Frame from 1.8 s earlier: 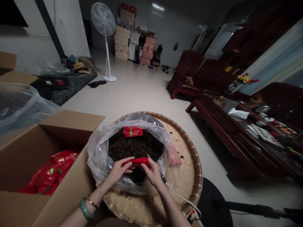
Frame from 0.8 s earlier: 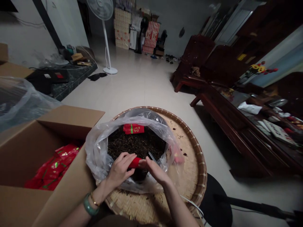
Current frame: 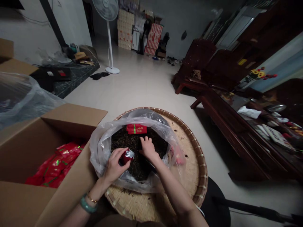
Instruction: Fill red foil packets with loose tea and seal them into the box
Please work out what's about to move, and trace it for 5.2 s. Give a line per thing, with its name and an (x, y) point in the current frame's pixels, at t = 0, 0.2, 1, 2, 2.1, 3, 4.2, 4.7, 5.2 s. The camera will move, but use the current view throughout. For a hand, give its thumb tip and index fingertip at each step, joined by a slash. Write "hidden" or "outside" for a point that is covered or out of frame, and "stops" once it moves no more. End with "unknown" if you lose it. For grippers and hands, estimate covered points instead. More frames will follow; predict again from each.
red foil tea packet: (126, 156) (126, 156) (127, 158) (125, 157) (125, 158) (127, 158) (128, 150) (140, 145) (141, 148)
handful of loose tea leaves: hidden hidden hidden (147, 148) (147, 148) (145, 151) (146, 157) (150, 151) (150, 147)
left hand: (127, 158)/(128, 148) (127, 159)/(127, 147) (125, 155)/(129, 151) (125, 152)/(129, 150) (125, 152)/(130, 150) (126, 153)/(131, 151) (124, 146)/(129, 143) (138, 145)/(144, 140) (139, 145)/(144, 138)
right hand: (141, 151)/(140, 139) (142, 151)/(141, 139) (144, 147)/(142, 141) (150, 143)/(147, 141) (149, 144)/(145, 142) (147, 148)/(146, 143) (147, 151)/(144, 151) (150, 146)/(144, 145) (149, 154)/(145, 147)

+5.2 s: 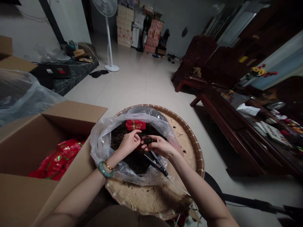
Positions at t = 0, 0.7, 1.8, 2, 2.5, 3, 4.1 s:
red foil tea packet: (140, 143) (142, 144) (142, 143) (142, 142) (140, 141) (138, 141) (139, 150)
left hand: (138, 140)/(143, 134) (139, 141)/(143, 136) (139, 142)/(144, 137) (139, 142)/(143, 137) (137, 141)/(141, 136) (135, 140)/(137, 134) (141, 154)/(141, 152)
right hand: (147, 148)/(143, 141) (148, 151)/(144, 141) (147, 146)/(145, 138) (147, 145)/(142, 144) (143, 142)/(140, 139) (142, 141)/(136, 134) (146, 149)/(144, 143)

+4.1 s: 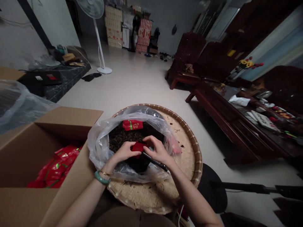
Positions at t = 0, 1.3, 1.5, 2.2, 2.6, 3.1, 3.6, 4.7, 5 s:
red foil tea packet: (138, 148) (138, 148) (140, 147) (137, 153) (136, 156) (137, 164) (138, 160) stops
left hand: (140, 152)/(139, 151) (138, 160)/(140, 153) (141, 159)/(141, 151) (141, 156)/(142, 151) (138, 159)/(143, 154) (142, 160)/(142, 160) (143, 152)/(143, 152) (138, 159)/(143, 150) (139, 161)/(144, 149)
right hand: (144, 147)/(142, 141) (145, 143)/(146, 142) (140, 149)/(142, 147) (140, 158)/(139, 147) (139, 162)/(137, 158) (139, 156)/(143, 162) (141, 150)/(145, 152) (144, 163)/(142, 163) (141, 161)/(141, 160)

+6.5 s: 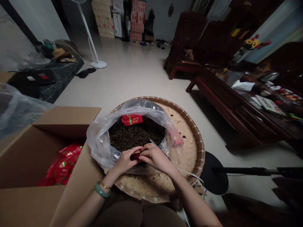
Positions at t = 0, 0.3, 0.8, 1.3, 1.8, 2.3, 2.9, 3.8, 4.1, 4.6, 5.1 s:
red foil tea packet: (136, 155) (140, 159) (142, 160) (141, 160) (137, 159) (137, 159) (140, 154) (139, 153) (136, 149) (136, 150) (138, 156)
black handheld heat sealer: (155, 146) (155, 146) (155, 146) (155, 146) hidden hidden hidden hidden (152, 148) (157, 144) (148, 145)
left hand: (140, 158)/(142, 148) (137, 160)/(140, 157) (137, 159)/(140, 157) (136, 161)/(138, 161) (133, 156)/(135, 156) (135, 153)/(137, 154) (140, 148)/(139, 147) (148, 156)/(145, 153) (144, 151)/(143, 147) (143, 153)/(142, 149) (146, 159)/(144, 155)
right hand: (139, 159)/(138, 160) (139, 158)/(138, 160) (142, 153)/(141, 156) (141, 155)/(141, 158) (139, 155)/(138, 150) (140, 154)/(139, 151) (141, 146)/(141, 140) (142, 136)/(143, 142) (153, 153)/(154, 141) (155, 149)/(152, 140) (146, 147)/(142, 143)

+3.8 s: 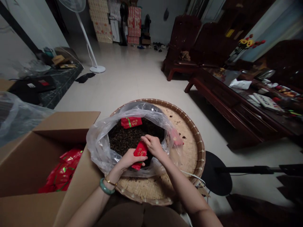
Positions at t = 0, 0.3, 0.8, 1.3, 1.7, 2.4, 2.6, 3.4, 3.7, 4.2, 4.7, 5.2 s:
red foil tea packet: (140, 155) (136, 152) (136, 153) (138, 158) (140, 156) (139, 158) (138, 158) (139, 155) (139, 156) (139, 159) (61, 155) (66, 162)
black handheld heat sealer: hidden (152, 150) (156, 146) (147, 147) (152, 142) (148, 146) (148, 146) (155, 143) (154, 148) (158, 151) (162, 154) (162, 154)
left hand: (148, 158)/(145, 155) (144, 153)/(143, 150) (143, 155)/(142, 151) (146, 161)/(144, 157) (146, 161)/(145, 157) (145, 161)/(144, 157) (145, 161)/(143, 158) (144, 160)/(143, 156) (145, 161)/(144, 158) (145, 165)/(144, 161) (71, 156)/(73, 139) (121, 143)/(119, 138)
right hand: (141, 138)/(143, 144) (153, 155)/(154, 143) (154, 150)/(152, 142) (146, 150)/(142, 145) (149, 144)/(145, 139) (146, 149)/(143, 146) (145, 150)/(143, 146) (153, 147)/(152, 141) (152, 147)/(151, 143) (138, 144)/(141, 149) (136, 128)/(135, 119) (138, 128)/(137, 122)

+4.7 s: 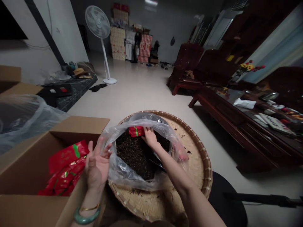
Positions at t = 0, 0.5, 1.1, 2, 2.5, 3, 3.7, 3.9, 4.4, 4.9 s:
red foil tea packet: (69, 157) (71, 166) (71, 166) hidden hidden hidden hidden hidden hidden hidden
red foil tea packet: (137, 131) (137, 131) (131, 152) (139, 169) (141, 166) (145, 163) (144, 164) (146, 163) (143, 162) (143, 161)
left hand: (91, 155)/(91, 140) (129, 149)/(126, 145) (133, 156)/(127, 144) (143, 171)/(141, 167) (144, 169)/(143, 165) (145, 165)/(146, 163) (141, 164)/(143, 160) (142, 162)/(143, 159) (139, 160)/(143, 159) (141, 164)/(139, 153)
right hand: (143, 137)/(142, 128) (144, 137)/(143, 131) (140, 154)/(137, 154) (152, 167)/(150, 158) (154, 163)/(152, 156) (157, 163)/(155, 153) (154, 162)/(150, 161) (153, 164)/(148, 162) (149, 165)/(141, 164) (149, 155)/(142, 164)

